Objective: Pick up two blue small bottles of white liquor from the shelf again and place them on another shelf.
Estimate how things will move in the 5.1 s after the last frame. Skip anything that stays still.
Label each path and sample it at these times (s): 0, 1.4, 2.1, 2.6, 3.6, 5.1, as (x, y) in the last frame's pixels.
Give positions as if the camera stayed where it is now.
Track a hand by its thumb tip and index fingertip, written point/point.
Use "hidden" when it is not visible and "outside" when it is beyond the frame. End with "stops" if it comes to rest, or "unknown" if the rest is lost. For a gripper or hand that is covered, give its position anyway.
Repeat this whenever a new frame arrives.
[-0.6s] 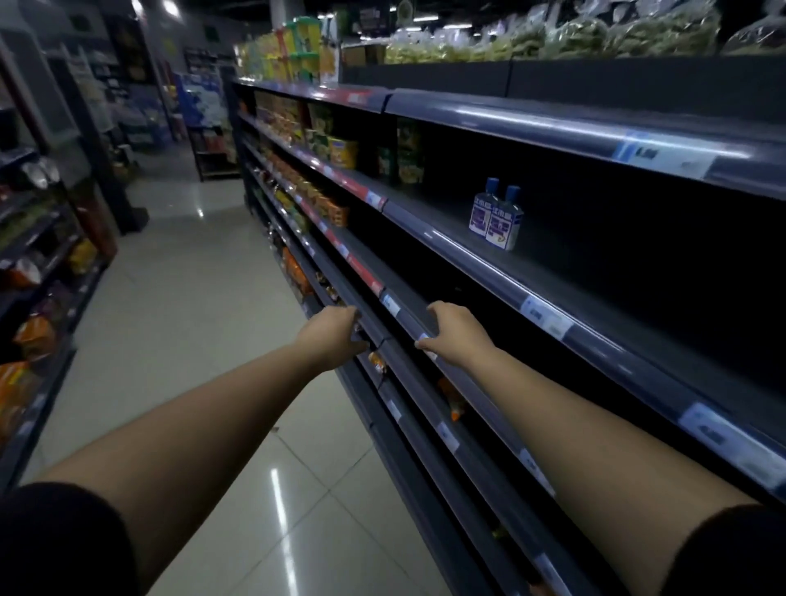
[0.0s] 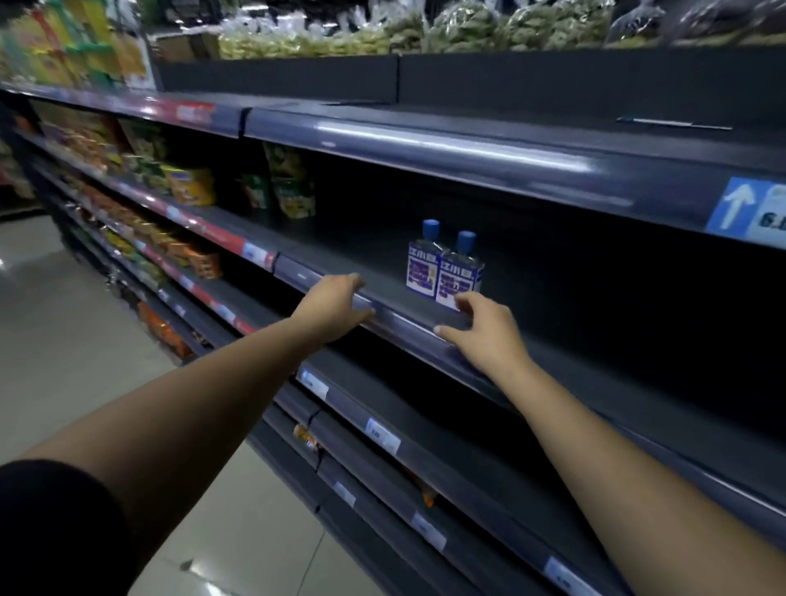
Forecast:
small blue-capped liquor bottle: (425, 262) (428, 256) (718, 557) hidden hidden hidden
small blue-capped liquor bottle: (459, 275) (469, 275) outside hidden hidden hidden
left hand: (373, 311)/(360, 287) (421, 279)/(431, 262) (666, 594)/(728, 575) unknown
right hand: (435, 330)/(454, 300) (459, 296)/(470, 277) outside unknown

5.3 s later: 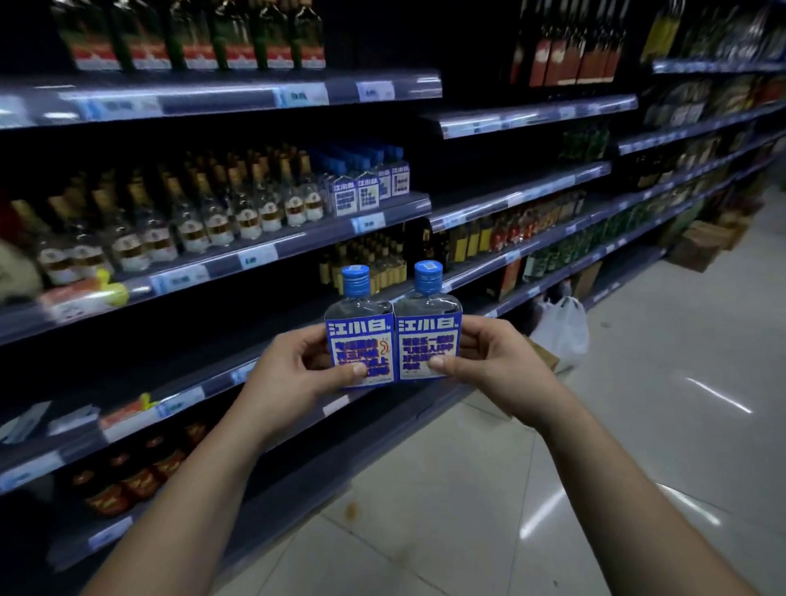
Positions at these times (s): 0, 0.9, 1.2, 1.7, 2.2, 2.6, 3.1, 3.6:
small blue-capped liquor bottle: (360, 333) (400, 190) (403, 180) (394, 181) (390, 184) (391, 183) (388, 182) (382, 182)
small blue-capped liquor bottle: (429, 328) (429, 188) (427, 176) (415, 176) (409, 180) (410, 180) (406, 179) (400, 182)
left hand: (360, 371)/(365, 340) (402, 205)/(400, 193) (410, 194)/(403, 185) (401, 194)/(395, 187) (395, 194)/(389, 188) (396, 190)/(379, 183) (386, 186)/(380, 190) (383, 187)/(381, 192)
right hand: (434, 359)/(424, 334) (433, 201)/(428, 191) (433, 191)/(427, 180) (421, 189)/(417, 177) (416, 193)/(412, 181) (416, 191)/(411, 180) (413, 189)/(414, 174) (408, 192)/(410, 182)

